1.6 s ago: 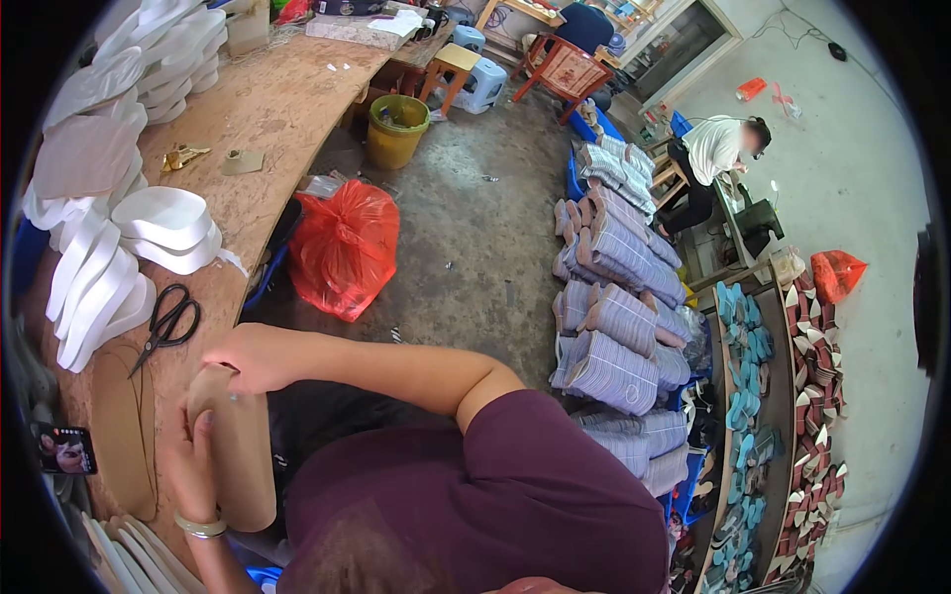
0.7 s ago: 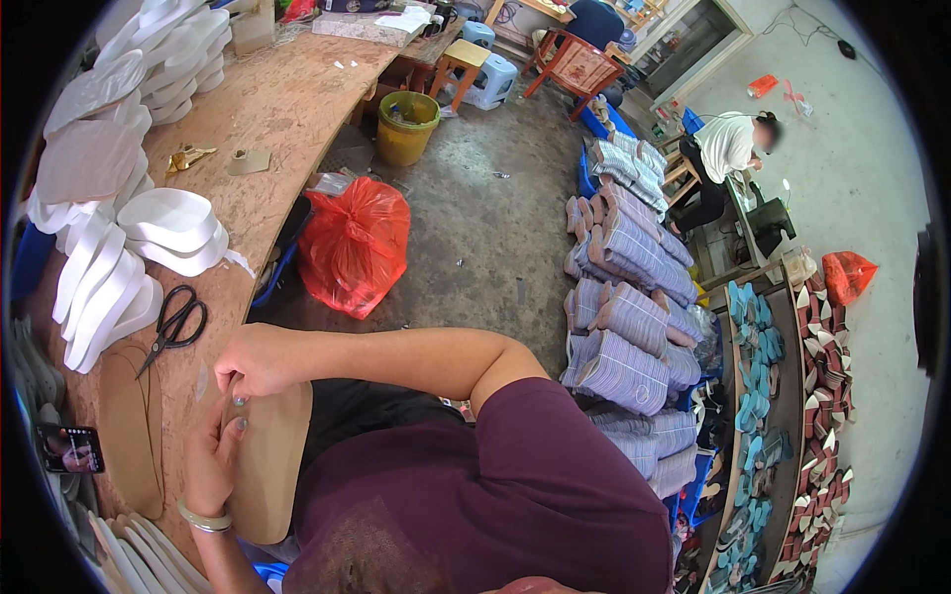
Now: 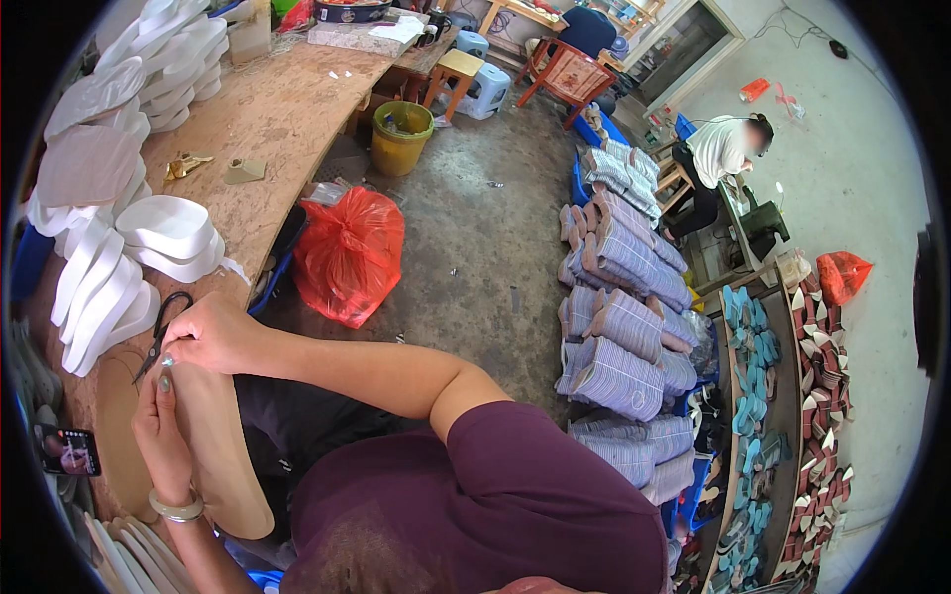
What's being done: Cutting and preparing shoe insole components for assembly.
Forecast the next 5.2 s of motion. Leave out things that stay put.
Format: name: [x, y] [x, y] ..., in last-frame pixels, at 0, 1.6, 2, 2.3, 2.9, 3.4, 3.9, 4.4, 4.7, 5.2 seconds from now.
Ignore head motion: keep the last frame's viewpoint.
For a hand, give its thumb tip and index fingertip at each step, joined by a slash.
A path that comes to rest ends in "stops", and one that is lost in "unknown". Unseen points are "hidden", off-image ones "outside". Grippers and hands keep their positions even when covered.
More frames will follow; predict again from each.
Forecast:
tan-covered white foam insole: [212, 443] [210, 431] [213, 464] [244, 461] [227, 439] [220, 441] [220, 419] [198, 440] [195, 442] [193, 447]
black scissors: [163, 324] [163, 324] [163, 324] [163, 324] [163, 324] [163, 324] [163, 324] [168, 336] [170, 306] [172, 446]
left hand: [159, 382]/[166, 368] [212, 448]/[183, 435] [231, 475]/[196, 467] [238, 458]/[207, 445] [169, 418]/[162, 404] [157, 431]/[161, 417] [203, 496]/[165, 490] [242, 465]/[199, 446] [235, 462]/[210, 439] [240, 458]/[217, 442]
right hand: [176, 357]/[169, 343] [233, 400]/[208, 379] [231, 446]/[201, 438] [237, 427]/[224, 428] [176, 402]/[170, 390] [152, 393]/[156, 398] [183, 440]/[182, 431] [186, 315]/[158, 320] [186, 301]/[153, 296] [190, 450]/[164, 446]

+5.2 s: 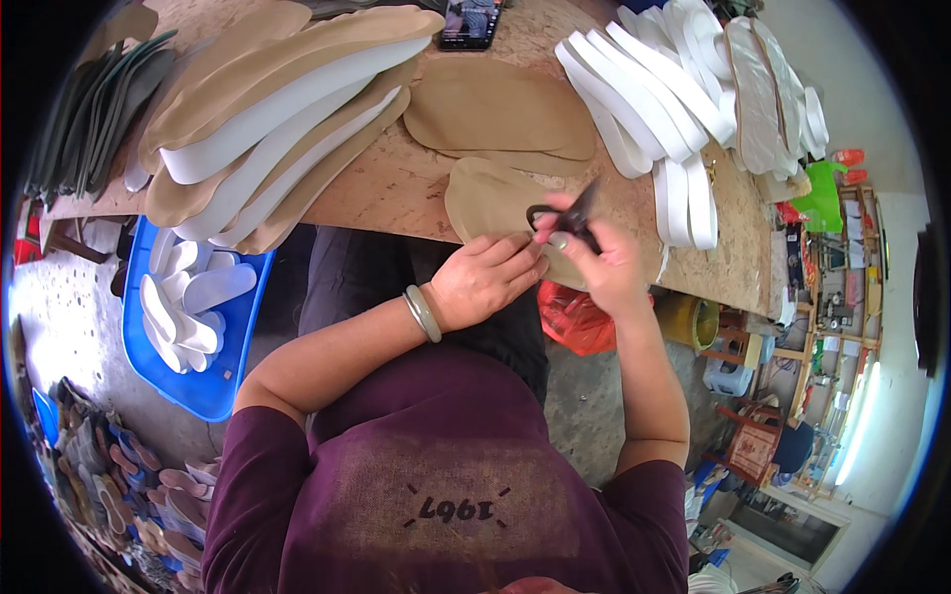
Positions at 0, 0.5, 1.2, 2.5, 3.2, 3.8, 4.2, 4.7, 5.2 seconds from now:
black scissors: [568, 220] [595, 195] [594, 186] [503, 179] [529, 128] [572, 106] [488, 198] [604, 126] [513, 136]
left hand: [518, 282]/[541, 260] [518, 289]/[542, 266] [517, 282]/[542, 257] [518, 280]/[535, 264] [520, 278]/[540, 258] [517, 272]/[534, 258] [516, 268]/[529, 259] [516, 263]/[525, 254] [486, 254]/[508, 213]
right hand: [555, 238]/[551, 197] [564, 202]/[567, 173] [573, 182]/[570, 158] [508, 168]/[497, 146] [508, 143]/[503, 121] [543, 116]/[545, 90] [494, 181]/[477, 160] [590, 118]/[593, 94] [512, 141]/[515, 121]

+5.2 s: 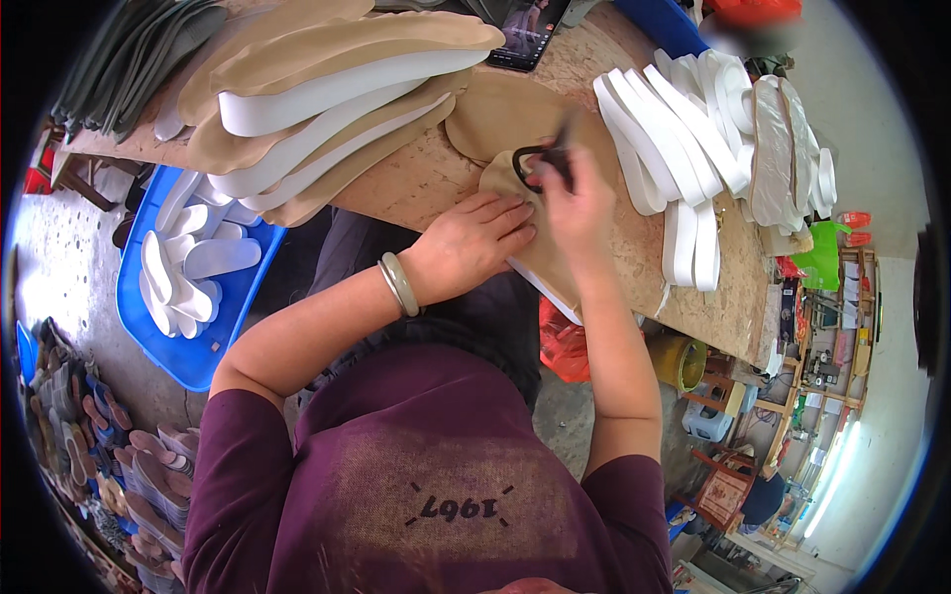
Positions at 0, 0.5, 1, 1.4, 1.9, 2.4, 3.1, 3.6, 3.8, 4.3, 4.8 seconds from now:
tan-covered white foam insole: [538, 238] [539, 235] [544, 215] [540, 219] [538, 215] [534, 215] [530, 219] [525, 221] [533, 219] [521, 220] [520, 227]
black scissors: [548, 157] [560, 188] [678, 213] [591, 190] [649, 188] [631, 171] [629, 175] [607, 200] [629, 200] [602, 235] [594, 256]
left hand: [501, 265]/[529, 230] [512, 273]/[535, 238] [536, 294]/[552, 256] [526, 288]/[548, 243] [517, 289]/[548, 243] [516, 280]/[545, 242] [512, 283]/[533, 251] [507, 281]/[532, 250] [501, 278]/[533, 251] [555, 302]/[576, 253] [550, 294]/[575, 263]
right hand: [545, 162]/[551, 143] [560, 195]/[567, 170] [664, 201]/[682, 184] [573, 199]/[579, 176] [616, 189]/[624, 172] [613, 172]/[625, 154] [611, 179]/[623, 160] [606, 198]/[616, 178] [611, 198]/[618, 180] [598, 233]/[602, 216] [585, 241]/[585, 215]

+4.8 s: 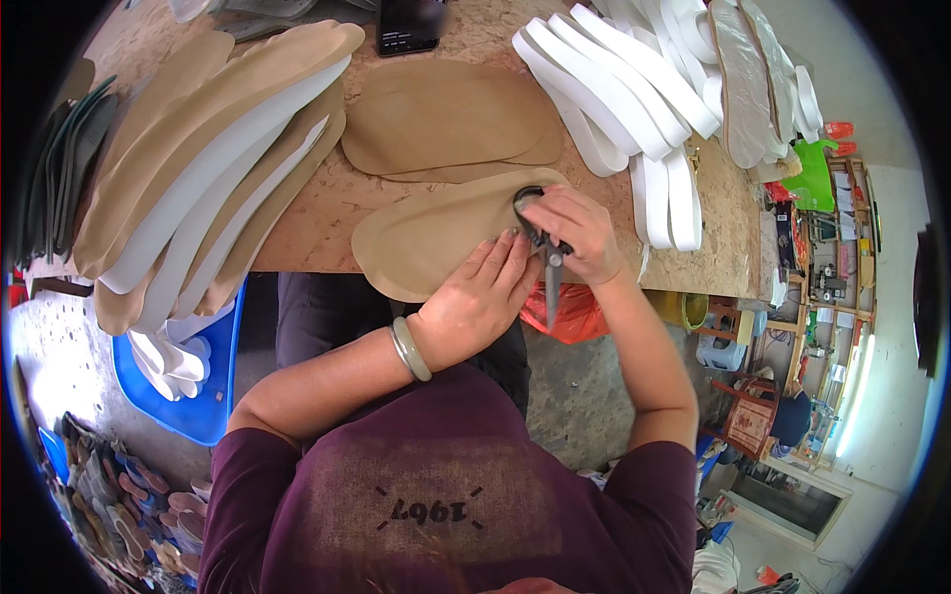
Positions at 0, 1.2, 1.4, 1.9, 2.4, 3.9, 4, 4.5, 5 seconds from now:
tan-covered white foam insole: [458, 230] [454, 226] [467, 224] [481, 229] [495, 241] [474, 246] [474, 247] [466, 244] [466, 243]
black scissors: [545, 247] [564, 203] [636, 183] [641, 250] [555, 174] [569, 197] stops
left hand: [508, 294]/[528, 256] [511, 294]/[525, 259] [517, 288]/[533, 244] [503, 177]/[488, 167] [450, 288]/[457, 289] [445, 191]/[440, 170] [443, 194]/[439, 172] [444, 191]/[441, 172] [448, 183]/[443, 173]
right hand: [536, 228]/[527, 201] [549, 206]/[539, 179] [607, 171]/[612, 159] [626, 230]/[640, 206] [555, 184]/[560, 159] [465, 197]/[469, 185] [464, 197]/[467, 185] [476, 197]/[478, 191] [473, 196]/[477, 178]

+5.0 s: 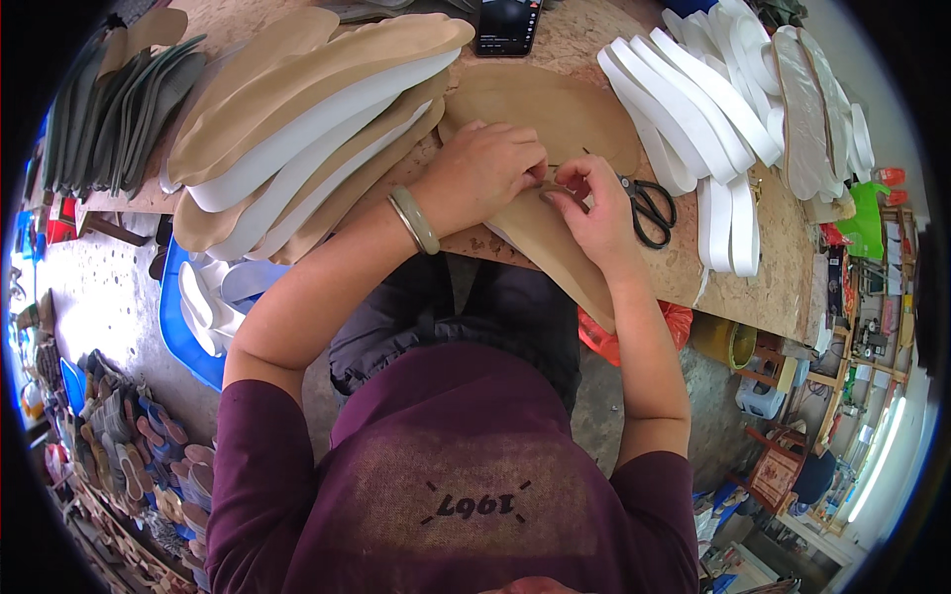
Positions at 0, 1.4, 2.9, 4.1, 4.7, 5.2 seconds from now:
tan-covered white foam insole: [544, 238] [545, 232] [538, 244] [540, 242] [518, 241] [536, 260]
left hand: [533, 180]/[530, 170] [525, 196]/[527, 188] [520, 198]/[528, 190] [501, 194]/[493, 165] [506, 204]/[503, 176] [516, 211]/[518, 178]
right hand: [553, 197]/[559, 180] [557, 186]/[562, 180] [548, 194]/[547, 168] [533, 193]/[529, 170] [516, 186]/[504, 174] [557, 204]/[546, 183]

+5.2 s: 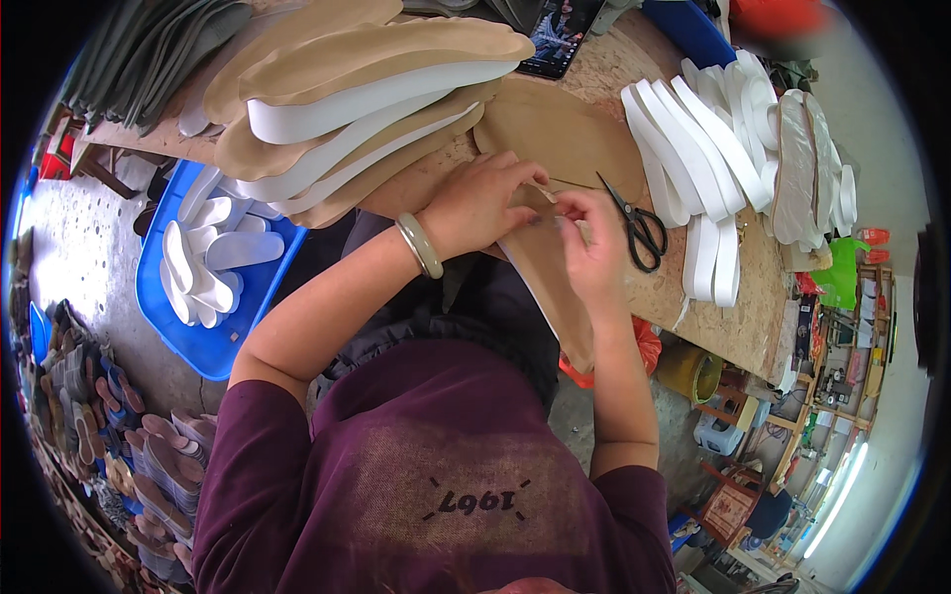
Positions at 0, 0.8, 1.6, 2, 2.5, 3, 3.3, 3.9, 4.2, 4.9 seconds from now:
left hand: [528, 217]/[534, 188] [530, 234]/[534, 223] [523, 234]/[532, 227] [532, 202]/[536, 186] [524, 201]/[523, 182] [529, 218]/[530, 208] [539, 218]/[543, 200] [536, 212]/[541, 206] [542, 206]/[544, 199] [522, 192]/[523, 178]
right hand: [567, 216]/[562, 196] [548, 234]/[557, 228] [546, 231]/[553, 225] [548, 230]/[556, 220] [545, 223]/[554, 208] [547, 224]/[553, 209] [550, 230]/[550, 208] [548, 236]/[552, 217] [549, 235]/[552, 216] [540, 217]/[543, 210]

